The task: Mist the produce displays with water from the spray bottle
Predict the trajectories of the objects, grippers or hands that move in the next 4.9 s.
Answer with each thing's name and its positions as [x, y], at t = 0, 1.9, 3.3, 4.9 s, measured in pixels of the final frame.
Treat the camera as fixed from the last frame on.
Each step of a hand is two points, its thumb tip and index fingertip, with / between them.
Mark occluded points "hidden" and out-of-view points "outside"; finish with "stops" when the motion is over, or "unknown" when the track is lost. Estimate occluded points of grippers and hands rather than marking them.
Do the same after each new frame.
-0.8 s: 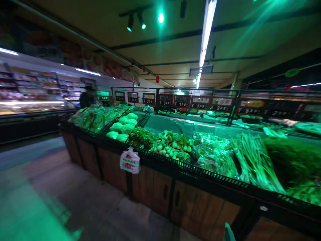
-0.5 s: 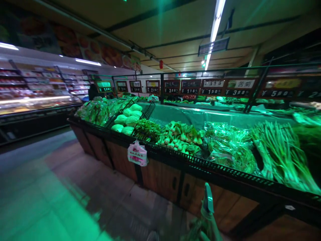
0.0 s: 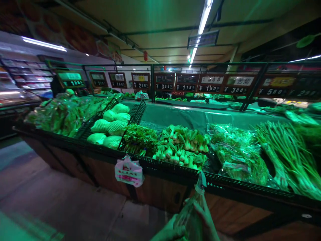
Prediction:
clear plastic spray bottle: [193, 216] [187, 187] [212, 170] [125, 166]
left hand: [181, 229]/[191, 212] [180, 189]/[188, 182] [206, 171]/[211, 168] [125, 173]/[129, 166]
right hand: [193, 201]/[195, 191] [188, 172]/[191, 169] [213, 155]/[212, 153] [121, 157]/[123, 152]

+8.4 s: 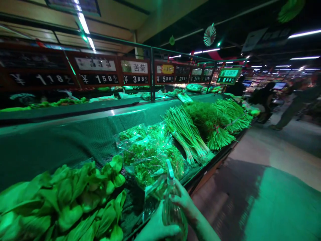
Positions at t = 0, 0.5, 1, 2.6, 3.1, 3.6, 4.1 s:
clear plastic spray bottle: [174, 210] [189, 186] [142, 195] [256, 176] [224, 159] [216, 159] [228, 145]
left hand: [178, 232]/[177, 199] [198, 206]/[189, 178] [150, 206]/[144, 187] unknown
right hand: [170, 196]/[166, 182] [185, 177]/[178, 167] [134, 186]/[125, 171] [258, 175]/[244, 166] [221, 156]/[210, 147] [216, 152]/[200, 147] [228, 139]/[212, 135]

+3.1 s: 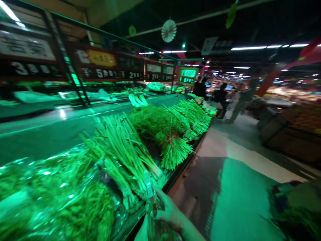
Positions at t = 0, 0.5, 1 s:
clear plastic spray bottle: [158, 221] [151, 216] [172, 179]
right hand: [151, 220]/[145, 191] [142, 214]/[128, 197] [168, 176]/[150, 167]

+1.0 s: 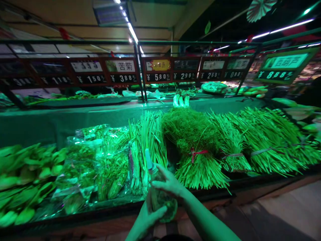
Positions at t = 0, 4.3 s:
clear plastic spray bottle: [161, 194] [317, 206]
left hand: [165, 206]/[160, 184] [315, 174]/[288, 172]
right hand: [153, 186]/[150, 167] [313, 200]/[291, 196]

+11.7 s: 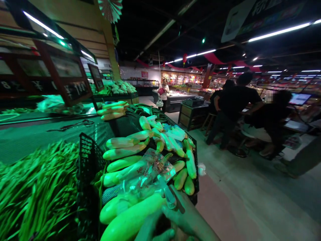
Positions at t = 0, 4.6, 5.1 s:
left hand: [170, 227]/[171, 214] [187, 167]/[185, 170] [186, 155]/[182, 156]

